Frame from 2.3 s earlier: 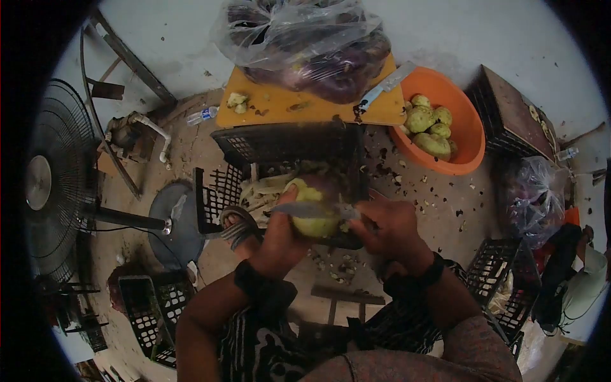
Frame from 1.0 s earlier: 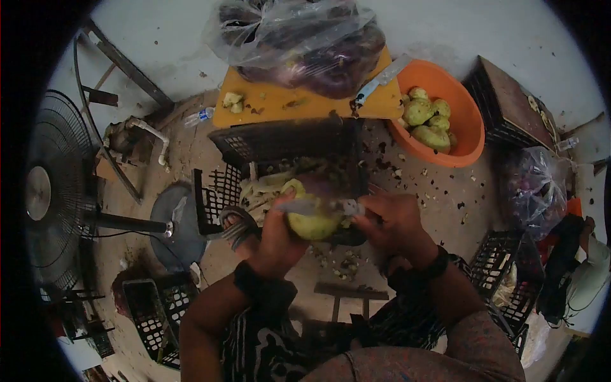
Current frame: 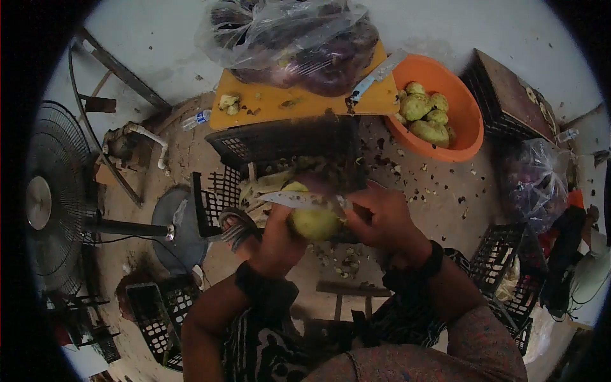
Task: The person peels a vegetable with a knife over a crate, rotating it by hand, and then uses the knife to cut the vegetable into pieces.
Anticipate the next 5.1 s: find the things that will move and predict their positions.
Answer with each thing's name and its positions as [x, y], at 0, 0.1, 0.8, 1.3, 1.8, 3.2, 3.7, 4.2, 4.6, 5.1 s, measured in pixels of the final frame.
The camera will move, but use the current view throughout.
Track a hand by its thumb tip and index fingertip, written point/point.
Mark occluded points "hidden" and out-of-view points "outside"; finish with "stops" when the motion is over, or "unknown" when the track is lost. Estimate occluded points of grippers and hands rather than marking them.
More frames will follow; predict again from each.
partly peeled round eggplant: [314, 208] [315, 208] [302, 197] [306, 198] [304, 199] [310, 200] [312, 202] [316, 203] stops
dark-handled kitchen knife: [317, 201] [317, 198] [309, 219] [316, 209] [316, 210] [314, 223] [317, 223] [320, 219] [320, 216] [322, 214]
left hand: [291, 197]/[310, 185] [291, 196]/[310, 182] [271, 184]/[301, 172] [277, 182]/[308, 171] [273, 184]/[305, 174] [287, 194]/[308, 181] [277, 184]/[313, 177] [284, 184]/[322, 179] stops
right hand: [344, 216]/[355, 216] [344, 212]/[355, 213] [335, 233]/[342, 219] [340, 227]/[348, 212] [343, 226]/[352, 211] [344, 234]/[351, 218] [346, 234]/[354, 220] [348, 233]/[353, 213] [349, 229]/[358, 216] [350, 228]/[360, 212]

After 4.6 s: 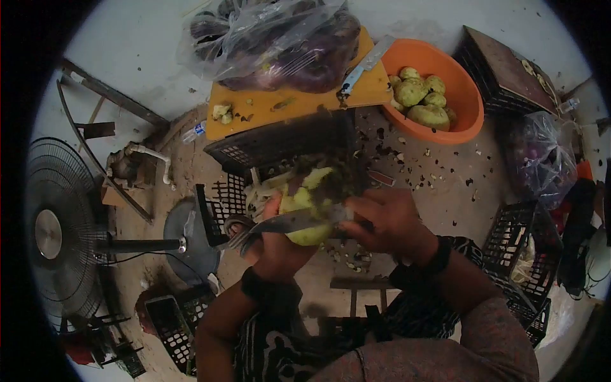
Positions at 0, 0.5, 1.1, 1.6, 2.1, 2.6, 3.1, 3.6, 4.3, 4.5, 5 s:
partly peeled round eggplant: [309, 206] [310, 209] [310, 211] [307, 213] [310, 214] [295, 207] [303, 210] [305, 211] [300, 213] [301, 218] [304, 213]
dark-handled kitchen knife: [313, 217] [316, 215] [313, 218] [321, 216] [314, 211] [321, 172] [310, 225] [312, 225] [307, 224] [318, 199] [306, 230]
left hand: [276, 190]/[309, 180] [279, 191]/[312, 179] [279, 196]/[313, 182] [274, 198]/[303, 180] [275, 202]/[303, 190] [258, 193]/[293, 176] [275, 206]/[294, 194] [277, 194]/[310, 184] [269, 199]/[294, 185] [264, 201]/[303, 189] [292, 220]/[308, 191]
right hand: [345, 227]/[353, 213] [346, 226]/[354, 209] [349, 225]/[349, 206] [354, 223]/[354, 207] [346, 219]/[354, 210] [349, 193]/[344, 190] [343, 236]/[343, 215] [343, 237]/[345, 217] [338, 235]/[341, 216] [345, 218]/[356, 210] [337, 240]/[347, 227]

